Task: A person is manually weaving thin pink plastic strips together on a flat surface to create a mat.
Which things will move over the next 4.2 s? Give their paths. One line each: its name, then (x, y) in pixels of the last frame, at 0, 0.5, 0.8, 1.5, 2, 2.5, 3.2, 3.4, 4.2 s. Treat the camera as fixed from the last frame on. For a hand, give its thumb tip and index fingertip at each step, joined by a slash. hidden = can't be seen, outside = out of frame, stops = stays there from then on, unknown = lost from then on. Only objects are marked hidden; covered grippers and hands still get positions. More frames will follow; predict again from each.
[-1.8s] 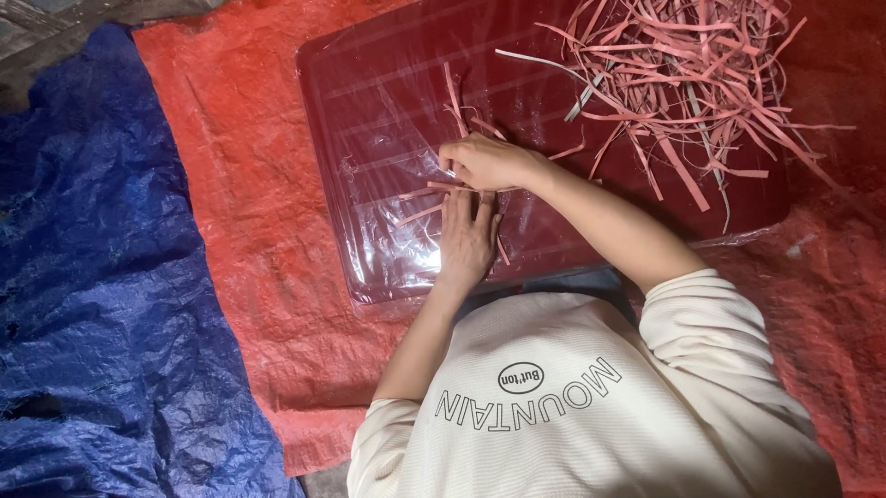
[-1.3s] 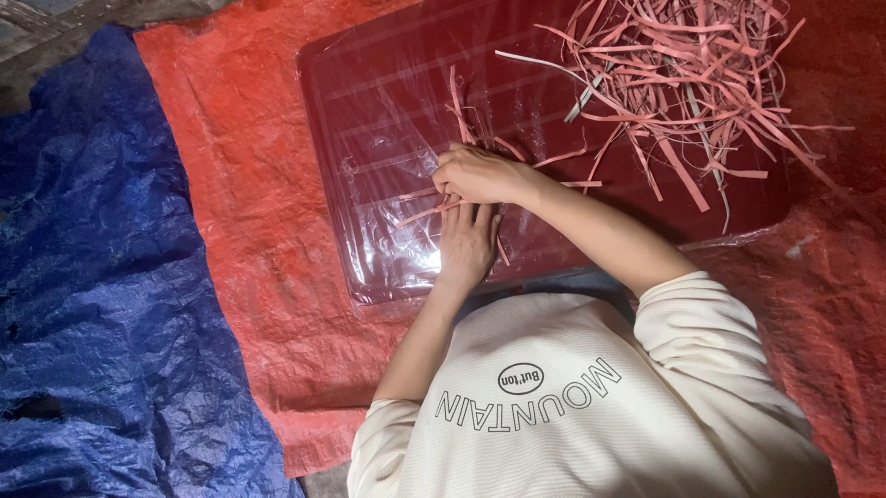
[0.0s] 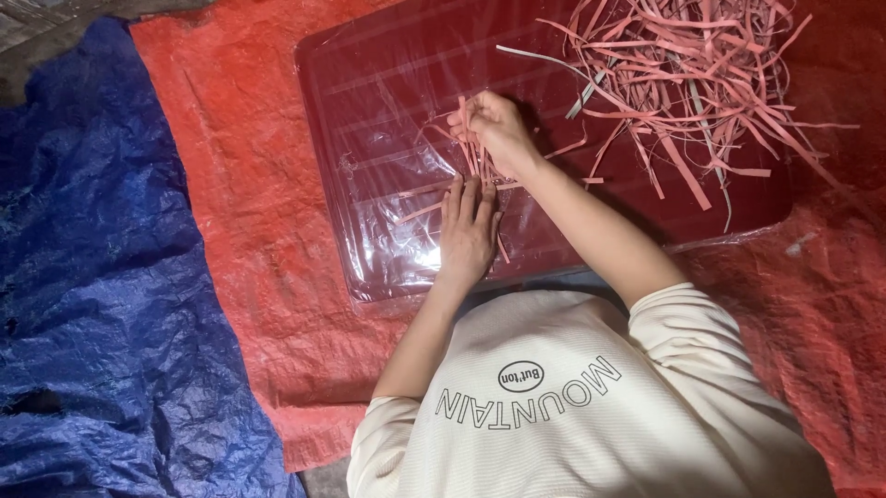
right hand: (466, 120)/(460, 115) (449, 123)/(447, 127) (443, 136)/(439, 131) (466, 143)/(460, 88) (489, 169)/(500, 165) (482, 174)/(494, 174) (495, 174)/(501, 172) (495, 176)/(503, 172) (495, 191)/(503, 182)

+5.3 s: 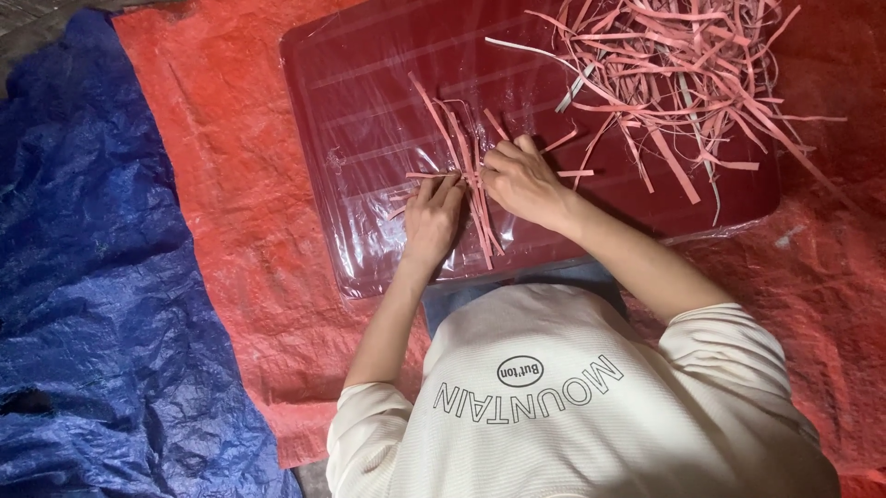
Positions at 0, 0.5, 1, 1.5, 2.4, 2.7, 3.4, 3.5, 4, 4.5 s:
left hand: (458, 190)/(464, 186) (460, 190)/(466, 188) (464, 188)/(464, 189) (465, 187)/(461, 189) (468, 196)/(469, 185) (474, 203)/(470, 183) (487, 202)/(461, 172) (487, 204)/(456, 170) (485, 202)/(461, 169) (483, 200)/(473, 174)

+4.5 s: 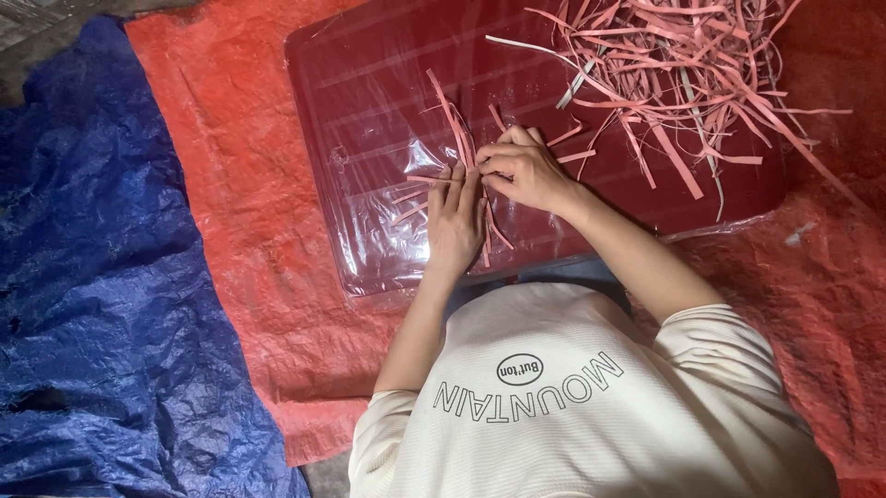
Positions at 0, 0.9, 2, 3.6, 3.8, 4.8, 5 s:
right hand: (481, 178)/(484, 174) (484, 170)/(466, 149) (619, 43)/(621, 50) unknown

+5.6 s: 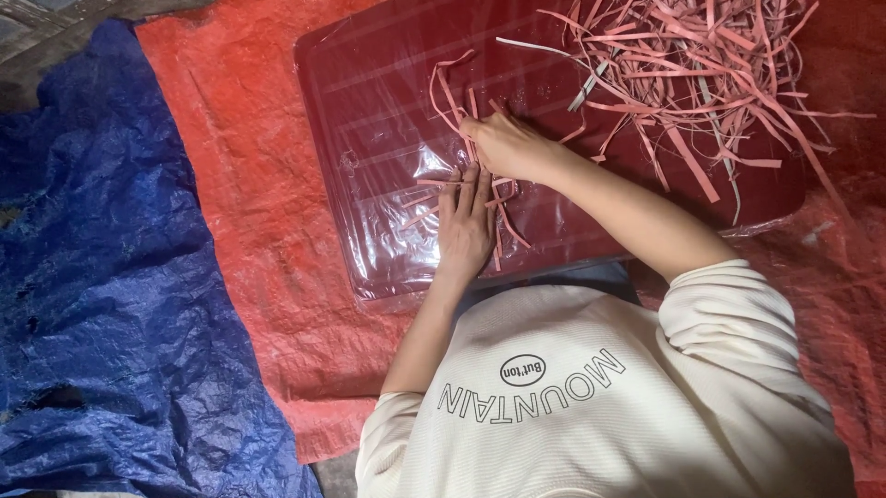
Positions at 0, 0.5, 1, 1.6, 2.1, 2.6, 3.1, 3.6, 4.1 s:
thin pink plastic strip: (465, 136) (461, 115) (464, 121) (463, 122) (461, 132) (462, 122) (467, 110) (480, 97) (473, 136)
right hand: (487, 153)/(475, 149) (466, 126)/(455, 123) (474, 132)/(471, 131) (469, 130)/(467, 132) (469, 142)/(462, 138) (470, 128)/(458, 130) (479, 116)/(464, 119) (483, 108)/(474, 108) (479, 141)/(465, 138)

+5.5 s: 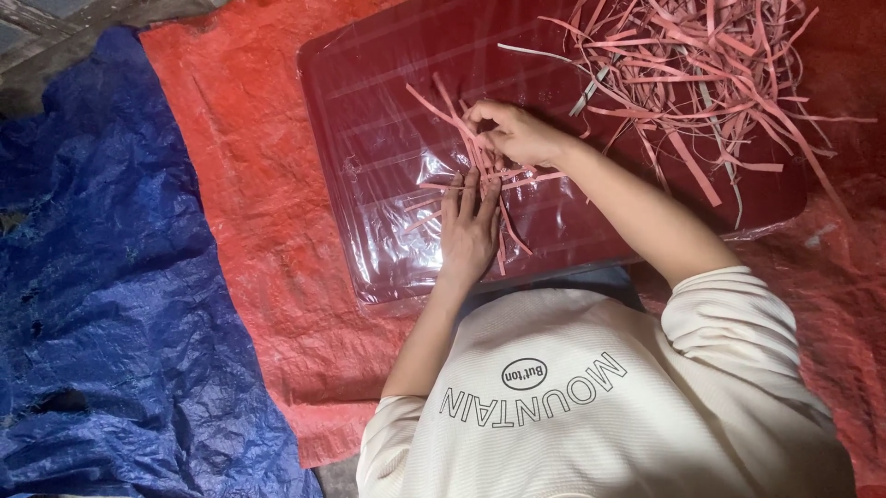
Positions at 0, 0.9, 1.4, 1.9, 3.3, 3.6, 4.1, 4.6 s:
thin pink plastic strip: (476, 136) (480, 162) (481, 166) (487, 168) (485, 178) stops
left hand: (496, 204)/(497, 180) (496, 204)/(498, 181) (497, 205)/(498, 177) (497, 205)/(496, 177) (500, 206)/(481, 176) (479, 206)/(476, 176) (480, 196)/(479, 186) (471, 193)/(475, 193)
right hand: (488, 134)/(474, 131) (489, 155)/(479, 160) (492, 159)/(487, 154) (497, 160)/(489, 163) (496, 187)/(495, 177) (495, 189)/(493, 175) (493, 191)/(490, 172) (491, 190)/(492, 182)

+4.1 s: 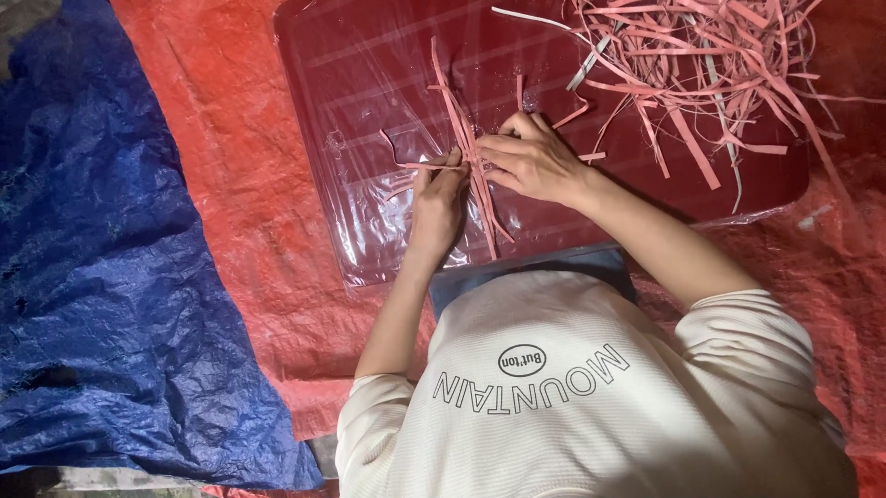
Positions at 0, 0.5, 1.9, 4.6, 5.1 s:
left hand: (469, 178)/(469, 168) (460, 175)/(465, 174) (484, 188)/(468, 169) (502, 201)/(479, 161) (501, 201)/(478, 161)

